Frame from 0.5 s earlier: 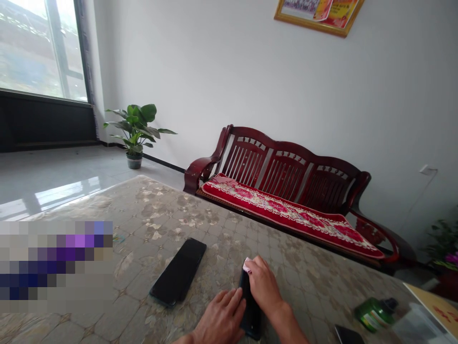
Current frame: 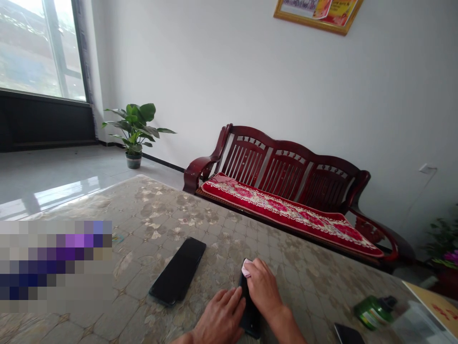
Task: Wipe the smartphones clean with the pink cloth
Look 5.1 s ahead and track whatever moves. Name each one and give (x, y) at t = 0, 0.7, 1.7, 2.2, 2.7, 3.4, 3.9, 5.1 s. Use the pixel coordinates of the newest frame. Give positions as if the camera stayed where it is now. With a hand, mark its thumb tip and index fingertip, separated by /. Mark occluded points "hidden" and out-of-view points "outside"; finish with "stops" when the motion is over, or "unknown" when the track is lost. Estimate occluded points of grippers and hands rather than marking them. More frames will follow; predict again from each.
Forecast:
dark smartphone: (250, 300) (250, 295) (250, 296) (250, 294) (248, 296) (247, 291) (245, 290) (242, 281)
small pink cloth: (246, 268) (258, 279) (247, 260) (257, 276) (256, 293) (276, 285) (266, 275) (263, 270)
left hand: (243, 330)/(246, 302) (244, 328)/(247, 304) (241, 330)/(246, 302) (239, 329)/(246, 303) (245, 343)/(244, 304) (237, 325)/(246, 296) (228, 296)/(238, 290) (226, 282)/(233, 283)
right hand: (253, 272)/(243, 274) (266, 286)/(253, 279) (254, 262)/(244, 264) (263, 281)/(251, 281) (264, 303)/(250, 298) (277, 287)/(271, 282) (272, 283)/(262, 271) (264, 278)/(255, 266)

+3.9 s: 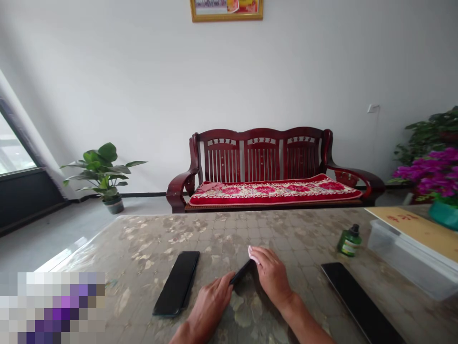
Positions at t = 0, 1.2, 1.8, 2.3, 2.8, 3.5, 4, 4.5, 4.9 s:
small pink cloth: (253, 253) (249, 250) (253, 249) (256, 247) (258, 247) (235, 250) (238, 244) (239, 243) (242, 242)
left hand: (227, 285)/(235, 276) (222, 275)/(230, 273) (222, 275)/(230, 274) (222, 275)/(229, 273) (226, 276)/(231, 272) (234, 266)/(237, 267) (231, 259)/(233, 266) stops
right hand: (259, 257)/(248, 251) (251, 256)/(241, 250) (255, 254)/(246, 249) (259, 249)/(252, 243) (258, 245)/(254, 244) (241, 257)/(230, 249) (243, 255)/(232, 243) (244, 254)/(233, 241) (246, 251)/(235, 238)

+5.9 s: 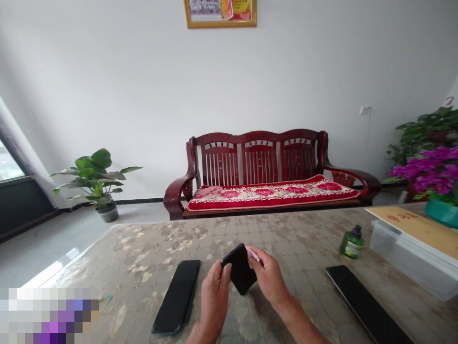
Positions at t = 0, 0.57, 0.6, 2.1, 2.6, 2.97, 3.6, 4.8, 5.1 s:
dark smartphone: (240, 269) (248, 272) (248, 272) (249, 274) (248, 275) (246, 277) (248, 275) (238, 274) (234, 281)
small pink cloth: (253, 254) (240, 264) (238, 264) (241, 271) (244, 269) (260, 261) (271, 258) (248, 253) (230, 262)
left hand: (230, 265)/(230, 269) (231, 278)/(231, 278) (232, 278)/(232, 277) (234, 278)/(236, 278) (233, 277)/(235, 276) (232, 276)/(234, 277) stops
right hand: (249, 253)/(243, 248) (244, 267)/(235, 265) (243, 269)/(235, 267) (248, 275)/(238, 267) (250, 273)/(239, 264) (265, 268)/(253, 258) (274, 261)/(265, 252) (255, 258)/(242, 247) (240, 270)/(228, 257)

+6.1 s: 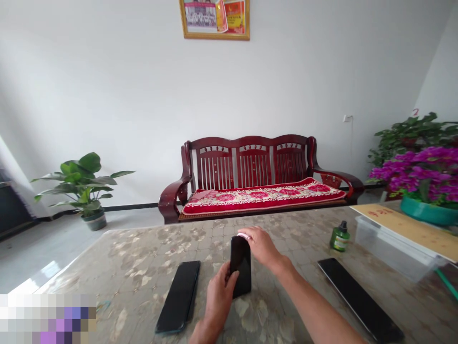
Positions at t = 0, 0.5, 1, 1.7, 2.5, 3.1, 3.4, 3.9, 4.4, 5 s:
dark smartphone: (240, 267) (242, 282) (243, 283) (244, 285) stops
small pink cloth: (244, 236) (241, 257) (243, 270) (243, 277) (240, 263) (237, 262) (242, 262) (245, 263) (243, 269) (236, 263)
left hand: (235, 272)/(235, 267) (234, 277)/(233, 265) (240, 309)/(239, 268) (239, 323)/(243, 283) (248, 318)/(243, 290) stops
right hand: (245, 236)/(236, 235) (248, 256)/(238, 255) (244, 274)/(238, 274) (246, 280)/(236, 277) (245, 270)/(234, 263) (243, 268)/(234, 263) (248, 267)/(238, 262) (253, 267)/(240, 263) (252, 275)/(237, 268) (244, 270)/(231, 264)

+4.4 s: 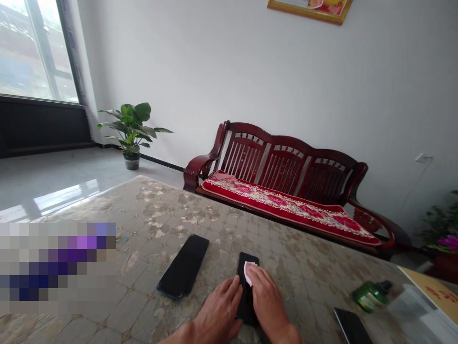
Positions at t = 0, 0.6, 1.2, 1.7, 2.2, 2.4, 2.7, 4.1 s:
small pink cloth: (249, 270) (243, 261) (247, 259) (252, 260) (247, 268) (245, 262) (244, 269) (256, 282)
right hand: (257, 281)/(243, 266) (249, 272)/(238, 259) (253, 268)/(242, 255) (256, 269)/(245, 255) (252, 277)/(240, 264) (250, 271)/(239, 258) (249, 277)/(237, 264) (260, 291)/(249, 276)

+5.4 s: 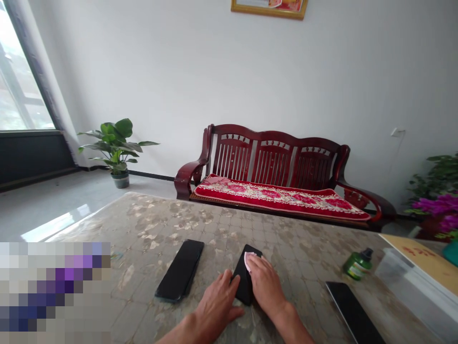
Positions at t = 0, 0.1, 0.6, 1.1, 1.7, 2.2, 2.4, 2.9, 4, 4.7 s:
small pink cloth: (249, 260) (251, 266) (253, 258) (252, 257) (247, 253) (246, 249) (246, 266) (247, 260) (252, 270) (249, 274)
left hand: (237, 312)/(240, 281) (236, 310)/(241, 287) (241, 310)/(248, 290) (242, 307)/(249, 291) (242, 306)/(246, 301) (243, 303)/(245, 304) (244, 303)/(246, 304) (243, 304)/(246, 304) (237, 296)/(242, 286) (243, 284)/(243, 284)
right hand: (254, 270)/(244, 256) (256, 278)/(244, 263) (257, 268)/(248, 255) (257, 267)/(246, 254) (251, 263)/(242, 251) (250, 257)/(240, 246) (252, 274)/(240, 261) (253, 270)/(241, 256) (256, 279)/(246, 264) (254, 288)/(243, 267)

